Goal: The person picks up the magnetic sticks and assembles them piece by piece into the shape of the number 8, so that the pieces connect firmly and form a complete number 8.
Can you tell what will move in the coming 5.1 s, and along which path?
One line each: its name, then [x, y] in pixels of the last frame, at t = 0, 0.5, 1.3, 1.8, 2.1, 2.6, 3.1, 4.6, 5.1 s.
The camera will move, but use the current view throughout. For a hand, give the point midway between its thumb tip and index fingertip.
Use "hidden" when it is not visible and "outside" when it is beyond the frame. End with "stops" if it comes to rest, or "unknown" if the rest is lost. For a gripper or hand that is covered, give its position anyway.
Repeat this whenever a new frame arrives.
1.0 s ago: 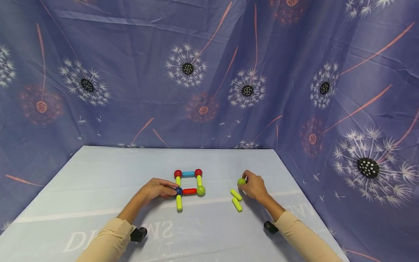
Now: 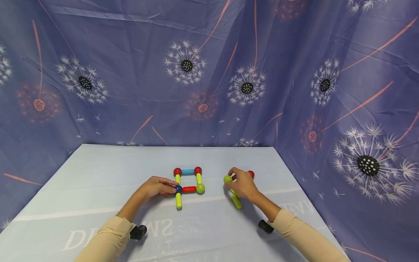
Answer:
lime green magnetic ball: [228, 180] [212, 189] [195, 205] [187, 211] [184, 213] [182, 213] [179, 213] stops
right hand: [227, 182] [209, 193] [193, 209] [184, 215] [181, 217] [180, 217] [178, 217] [178, 217] [182, 210]

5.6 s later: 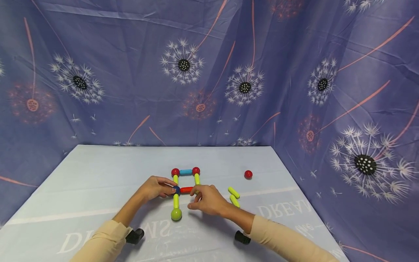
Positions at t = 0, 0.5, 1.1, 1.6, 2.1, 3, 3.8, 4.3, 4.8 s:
yellow-green magnetic stick: [234, 192] [234, 192] [234, 192] [234, 192] [234, 192] [234, 192] [233, 190] [225, 188] [214, 191]
left hand: [175, 190] [175, 188] [175, 184] [172, 187] [173, 202] [176, 208] stops
right hand: [188, 204] [200, 198] [214, 188] [227, 184] [233, 189] [234, 193] [234, 192] [225, 190] [214, 194]

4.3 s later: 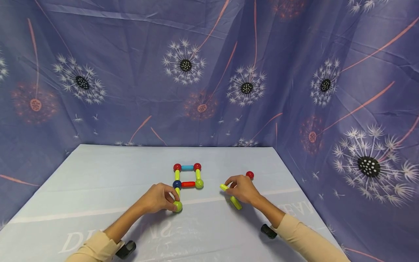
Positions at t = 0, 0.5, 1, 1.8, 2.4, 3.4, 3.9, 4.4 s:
yellow-green magnetic stick: [226, 189] [215, 192] [205, 198] [195, 205] [191, 205] stops
right hand: [226, 191] [215, 194] [204, 200] [194, 208] [189, 208] [191, 205] [209, 189] [227, 182]

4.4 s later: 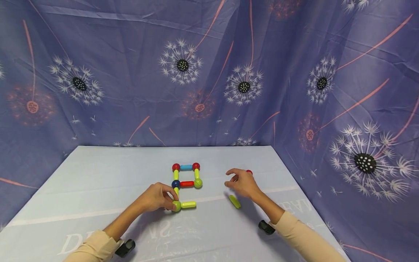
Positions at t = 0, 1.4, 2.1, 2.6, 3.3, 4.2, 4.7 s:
red magnetic ball: [249, 172] [249, 172] [248, 174] [248, 174] [248, 175] [235, 176] [225, 181]
right hand: [226, 181] [250, 173] [249, 174] [248, 175] [248, 175] [234, 177] [223, 184]

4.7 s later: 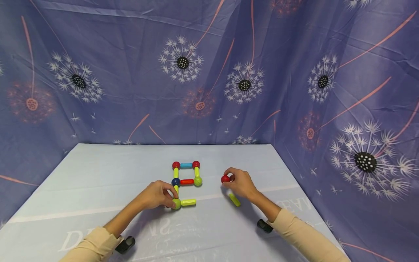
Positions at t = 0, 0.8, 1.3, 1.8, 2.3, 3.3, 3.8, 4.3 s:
red magnetic ball: [225, 180] [214, 188] [208, 192] [206, 195] [203, 199] stops
right hand: [223, 182] [211, 191] [206, 196] [203, 200] [200, 203] [200, 201] [219, 190] [230, 197]

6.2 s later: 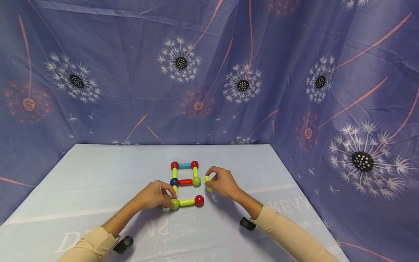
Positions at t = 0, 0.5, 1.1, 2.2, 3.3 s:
yellow-green magnetic stick: [209, 183] [202, 184] [199, 187] [198, 191] [198, 192]
right hand: [205, 182] [199, 183] [196, 185] stops

